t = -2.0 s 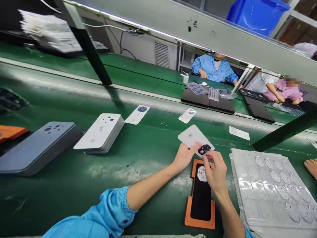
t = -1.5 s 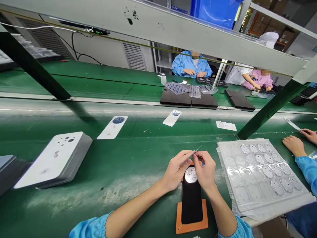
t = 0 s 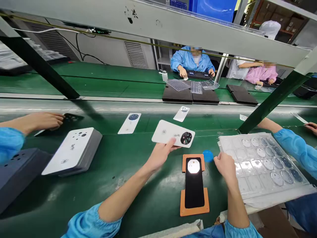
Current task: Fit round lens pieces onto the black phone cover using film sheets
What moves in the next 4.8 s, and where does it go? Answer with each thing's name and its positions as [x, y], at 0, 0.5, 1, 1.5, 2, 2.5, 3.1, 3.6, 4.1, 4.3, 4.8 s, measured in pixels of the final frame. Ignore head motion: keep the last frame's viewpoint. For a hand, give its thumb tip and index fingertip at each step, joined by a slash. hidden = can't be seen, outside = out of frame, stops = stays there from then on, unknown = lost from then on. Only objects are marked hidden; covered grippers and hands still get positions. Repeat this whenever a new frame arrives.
white phone back cover: [173, 134] [201, 178] [199, 184] [199, 187] [196, 183] [215, 152] [228, 165] [214, 151] [203, 152] [206, 149] [226, 120]
round lens piece: [194, 166] hidden hidden hidden hidden [200, 161] [202, 160] [204, 158] [198, 160] [200, 157] hidden
left hand: [176, 138]/[181, 135] [190, 177]/[197, 170] [185, 180]/[192, 169] [186, 186]/[191, 171] [188, 189]/[192, 172] [192, 170]/[191, 154] [217, 181]/[222, 184] [203, 161]/[196, 168] [200, 157]/[196, 161] [199, 154]/[194, 159] [195, 156]/[191, 155]
right hand: [219, 158]/[218, 162] [205, 178]/[196, 169] [204, 176]/[193, 167] [206, 181]/[195, 169] [204, 185]/[195, 169] [213, 172]/[207, 166] [225, 176]/[226, 171] [211, 160]/[211, 155] [202, 163]/[203, 156] [201, 160]/[203, 154] [205, 123]/[209, 124]

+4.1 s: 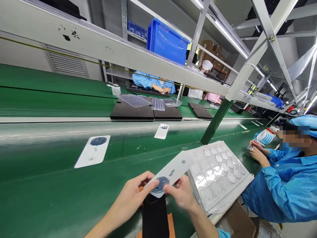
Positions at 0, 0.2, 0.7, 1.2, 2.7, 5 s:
white phone back cover: [170, 174] [173, 169] [191, 134] [191, 134] [191, 134] hidden
white phone back cover: [161, 131] [161, 131] [161, 131] [159, 125] [130, 154] [146, 162]
round lens piece: hidden hidden hidden hidden [226, 170] [156, 194]
left hand: [161, 179]/[157, 187] [160, 176]/[155, 185] [157, 181]/[152, 182] [155, 180]/[152, 183] [135, 158]/[132, 156] unknown
right hand: [164, 186]/[165, 177] [163, 183]/[167, 175] [168, 140]/[173, 141] [158, 135]/[174, 128] [225, 171]/[226, 170] [161, 169]/[160, 170]

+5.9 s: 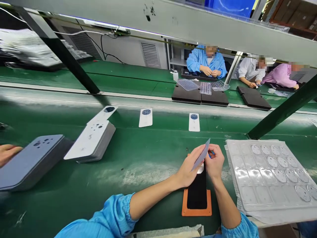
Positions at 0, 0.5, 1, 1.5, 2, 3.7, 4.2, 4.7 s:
white phone back cover: [201, 155] [192, 141] [181, 132] [200, 181] [199, 180] [202, 178] [201, 178] [198, 182]
round blue film: [211, 153] [202, 147] [212, 159] stops
left hand: [203, 161]/[207, 146] [191, 141]/[196, 141] [181, 132]/[186, 129] [194, 178]/[200, 175] [191, 174]/[195, 172] unknown
right hand: [204, 150]/[204, 151] [208, 149]/[207, 151] [222, 160]/[224, 163] [208, 177]/[199, 169] [208, 177]/[200, 171] [203, 186]/[202, 170] [201, 188]/[201, 170] [204, 188]/[201, 171]

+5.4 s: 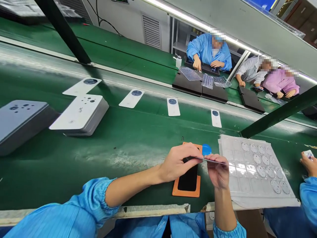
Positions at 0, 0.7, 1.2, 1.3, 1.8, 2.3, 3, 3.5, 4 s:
white phone back cover: [211, 160] [212, 152] [217, 147] [213, 140] [199, 137] [212, 107] [219, 116] stops
white phone back cover: [216, 118] [216, 118] [216, 118] [216, 118] [216, 118] [216, 118] [229, 112] [213, 115] [190, 120]
round lens piece: hidden hidden hidden hidden hidden hidden hidden [258, 166] [264, 171]
left hand: [201, 159]/[203, 160] [204, 164]/[207, 155] [199, 150]/[194, 149] [197, 148]/[192, 145] [195, 147]/[193, 143] [187, 130]/[185, 133] [187, 131]/[186, 128] unknown
right hand: [216, 165]/[215, 163] [197, 158]/[198, 156] unknown

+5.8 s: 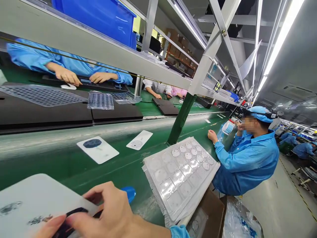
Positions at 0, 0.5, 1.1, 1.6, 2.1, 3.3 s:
white phone back cover: [42, 206] [60, 217] [44, 231] [79, 205] [66, 228] outside
round blue film: hidden hidden hidden hidden [104, 213] [115, 207]
right hand: [59, 224]/[78, 196] [67, 223]/[71, 206] [83, 212]/[83, 212] [89, 208]/[84, 211] [92, 208]/[86, 208] outside

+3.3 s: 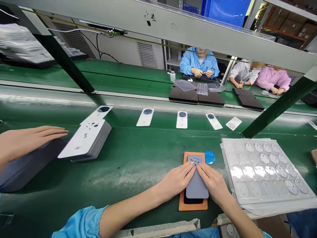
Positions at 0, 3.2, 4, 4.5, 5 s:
white phone back cover: [197, 177] [217, 146] [221, 119] stops
white phone back cover: [214, 121] [214, 121] [228, 118] [201, 128] [156, 144]
left hand: [188, 175]/[199, 168] [203, 152]/[197, 148] [194, 146]/[192, 145] [194, 143]/[192, 141] [157, 143]/[152, 138]
right hand: [204, 176]/[195, 167] [204, 154]/[207, 151] [232, 121]/[234, 121] unknown

